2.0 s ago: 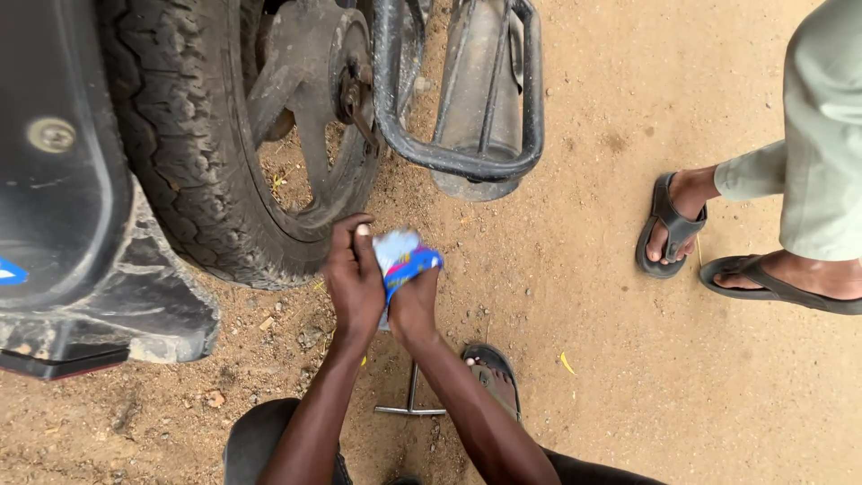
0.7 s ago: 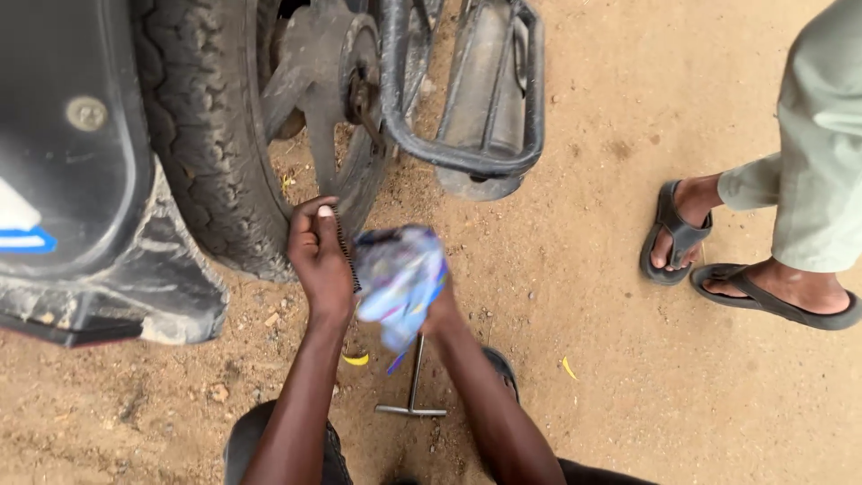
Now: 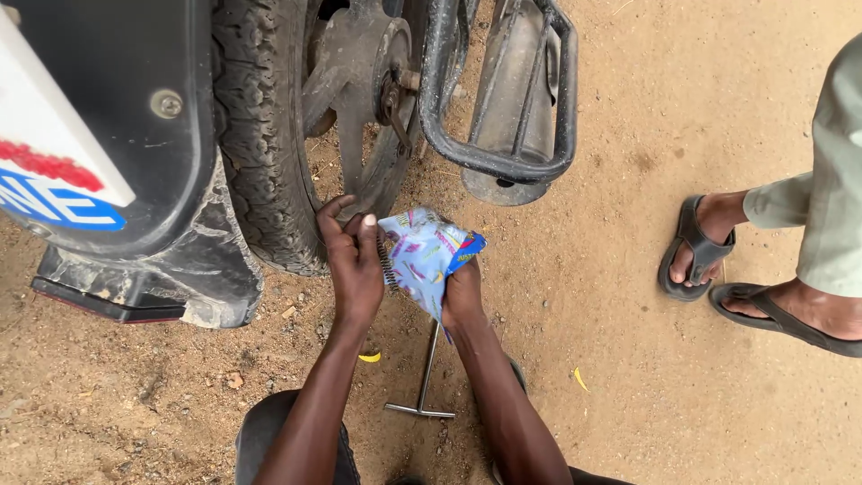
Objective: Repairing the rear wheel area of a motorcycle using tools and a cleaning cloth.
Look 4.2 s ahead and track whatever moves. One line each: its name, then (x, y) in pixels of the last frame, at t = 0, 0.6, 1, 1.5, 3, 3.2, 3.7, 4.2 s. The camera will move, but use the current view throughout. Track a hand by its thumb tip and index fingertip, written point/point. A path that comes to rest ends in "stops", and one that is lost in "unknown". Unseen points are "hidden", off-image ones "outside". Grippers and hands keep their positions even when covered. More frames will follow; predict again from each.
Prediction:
blue patterned cloth: (427, 253) (420, 260) (414, 264) (416, 244) (409, 274) (417, 283) (420, 243) (413, 240)
small metal coil spring: (385, 263) hidden hidden hidden hidden hidden hidden (439, 251)
left hand: (371, 219)/(355, 199) (387, 224)/(384, 225) (363, 221)/(374, 238) (373, 230)/(385, 235) (367, 210)/(384, 210) (393, 220)/(401, 228) (411, 235)/(420, 236) (451, 266)/(433, 261)
right hand: (447, 238)/(430, 224) (400, 271)/(407, 248) (388, 272)/(391, 255) (393, 258)/(392, 244) (396, 281)/(394, 260) (411, 260)/(409, 246) (426, 234)/(421, 226) (441, 245)/(430, 218)

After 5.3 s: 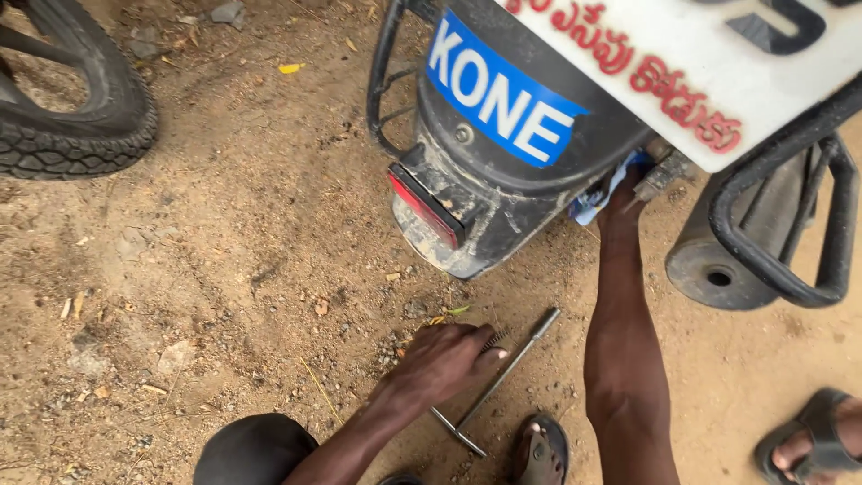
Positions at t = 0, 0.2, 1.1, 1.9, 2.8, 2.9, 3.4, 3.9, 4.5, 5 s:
blue patterned cloth: (603, 193) (603, 184) (605, 195) (557, 219) (499, 309) stops
small metal coil spring: (494, 338) (495, 339) (464, 331) (462, 326) (514, 279) (513, 280) (510, 274) stops
left hand: (496, 352)/(487, 341) (491, 349)/(485, 344) (464, 349)/(450, 348) (462, 339)/(452, 330) (492, 279)/(500, 268) (493, 284)/(497, 270) (497, 283)/(496, 267) stops
right hand: (640, 155)/(641, 138) (641, 151)/(642, 135) (639, 140)/(624, 124) (581, 206)/(576, 207) (553, 207)/(566, 199) (552, 207)/(567, 202) (549, 201)/(563, 199) (597, 196)/(583, 184) (576, 189)/(590, 180) (549, 196)/(560, 199)

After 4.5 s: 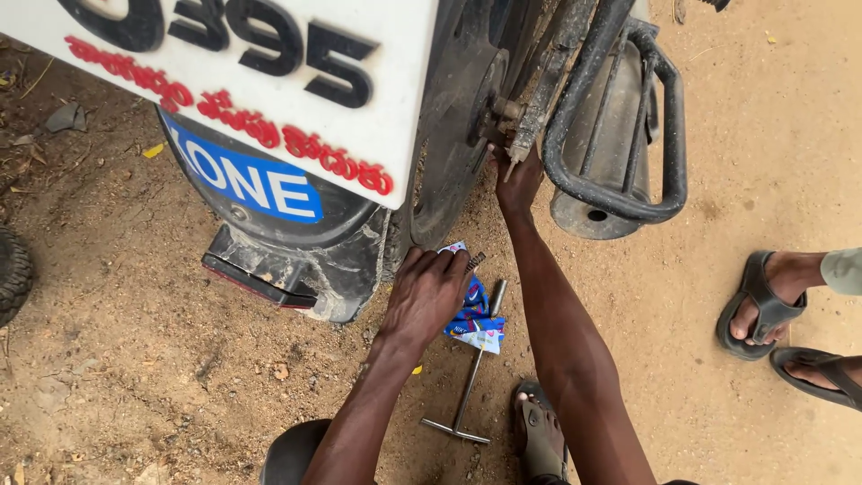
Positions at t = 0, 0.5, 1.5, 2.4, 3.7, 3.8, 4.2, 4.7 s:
metal brake lever arm: (490, 137) (483, 146) (477, 149) (484, 130) (484, 132) (485, 131) (485, 132) (472, 146)
right hand: (503, 145)/(512, 130) (481, 163)/(492, 160) (479, 181)/(487, 169) (515, 137)/(502, 127) (516, 136)/(500, 133) (518, 136)/(499, 133) (516, 137)/(499, 133) (473, 167)/(482, 171)

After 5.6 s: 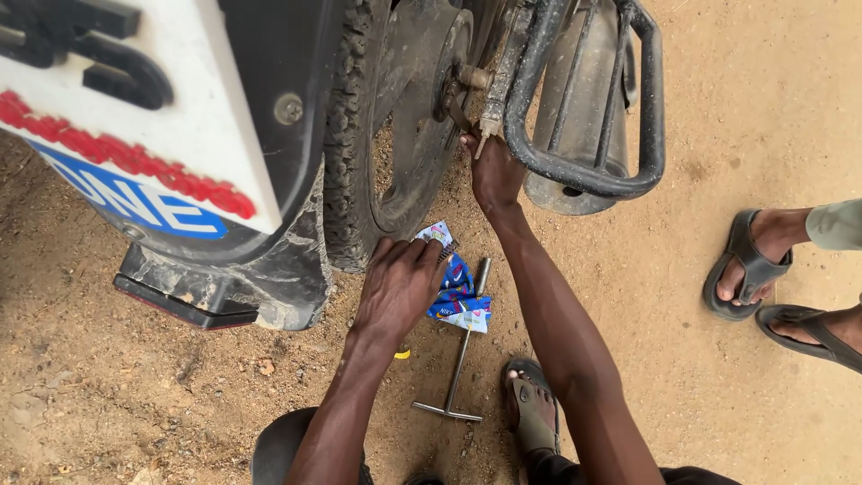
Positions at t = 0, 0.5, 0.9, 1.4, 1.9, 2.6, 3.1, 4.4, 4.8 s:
small metal coil spring: (447, 251) (445, 251) (444, 254) (443, 254) (449, 226) hidden hidden hidden hidden
motorcycle rear wheel: (404, 108) (404, 108) (404, 108) (404, 108) (404, 108) (407, 103) (459, 92) (405, 82) (391, 83)
metal brake lever arm: (461, 117) (460, 112) (449, 131) (460, 113) (452, 108) (458, 117) (461, 111) (439, 115) (429, 139)
left hand: (442, 263)/(433, 251) (437, 266)/(429, 251) (437, 267)/(431, 251) (430, 268)/(428, 257) (420, 239)/(425, 227) (416, 250)/(413, 235) (436, 193)/(445, 165) (365, 133)/(362, 104) (356, 124)/(351, 84)
right hand: (464, 135)/(480, 140) (479, 137)/(492, 129) (450, 162)/(458, 162) (466, 127)/(475, 117) (471, 122)/(480, 121) (490, 194)/(496, 190) (496, 218)/(500, 212) (439, 145)/(447, 145) (427, 156)/(432, 157)

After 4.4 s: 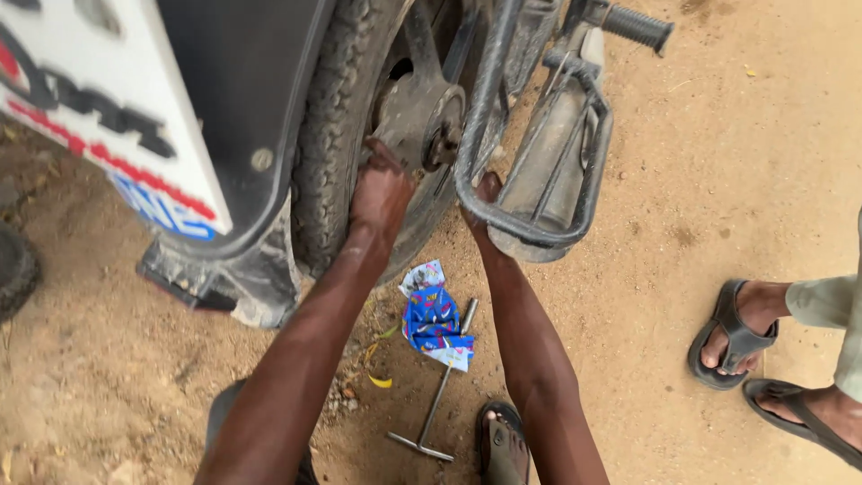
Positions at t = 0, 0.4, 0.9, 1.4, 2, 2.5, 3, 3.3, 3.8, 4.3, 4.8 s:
motorcycle rear wheel: (397, 132) (390, 131) (398, 133) (407, 133) (413, 123) (412, 120) (417, 116) (415, 108) (412, 112) (414, 115) (427, 111)
metal brake lever arm: (447, 156) (438, 176) (442, 173) (454, 161) (446, 170) (445, 174) (445, 173) (444, 169) (443, 170) (442, 166) (461, 154)
left hand: (377, 169)/(377, 145) (371, 161)/(370, 128) (384, 175)/(370, 149) (387, 163)/(376, 145) (394, 152)/(385, 136) (390, 145)/(383, 135) (392, 163)/(384, 135) (390, 161)/(381, 136) (387, 176)/(379, 135) (391, 168)/(379, 129) (401, 165)/(391, 131)
right hand: (445, 182)/(453, 183) (435, 191)/(442, 193) (437, 190)/(447, 197) (442, 189)/(451, 190) (443, 189)/(444, 195) (443, 190)/(443, 194) (440, 190)/(445, 192) (441, 187)/(450, 189) (440, 186)/(450, 190) (441, 183)/(451, 184) (469, 172)/(477, 187)

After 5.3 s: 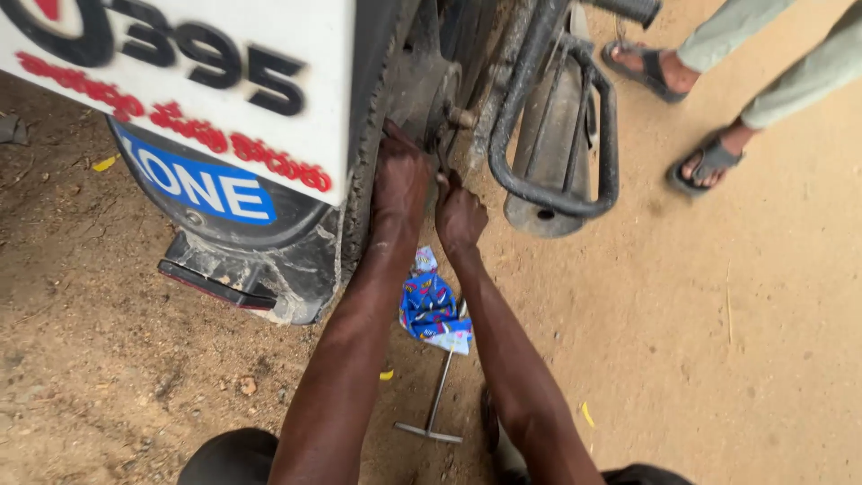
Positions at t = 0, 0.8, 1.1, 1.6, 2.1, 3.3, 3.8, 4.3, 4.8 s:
blue patterned cloth: (431, 306) (431, 306) (431, 306) (431, 306) (431, 306) (431, 306) (431, 306) (408, 300) (428, 323)
motorcycle rear wheel: (415, 105) (406, 110) (399, 115) (382, 126) (381, 115) (361, 141) stops
metal brake lever arm: (442, 156) (440, 162) (437, 158) (429, 161) hidden (427, 160) (429, 165) (420, 161) (420, 161)
left hand: (402, 154)/(386, 121) (395, 175)/(379, 134) (386, 185)/(374, 145) (395, 221)/(389, 221) (407, 151)/(389, 142) (403, 327)/(417, 295) (403, 348)/(401, 328) (373, 343)/(372, 336) (426, 309)/(433, 311)
right hand: (445, 179)/(451, 174) (438, 178)/(445, 186) (435, 175)/(443, 181) (427, 182)/(446, 194) (431, 188)/(436, 185) (420, 187)/(428, 195) (424, 186)/(432, 193) (405, 329)/(410, 307) (426, 283)/(420, 278)

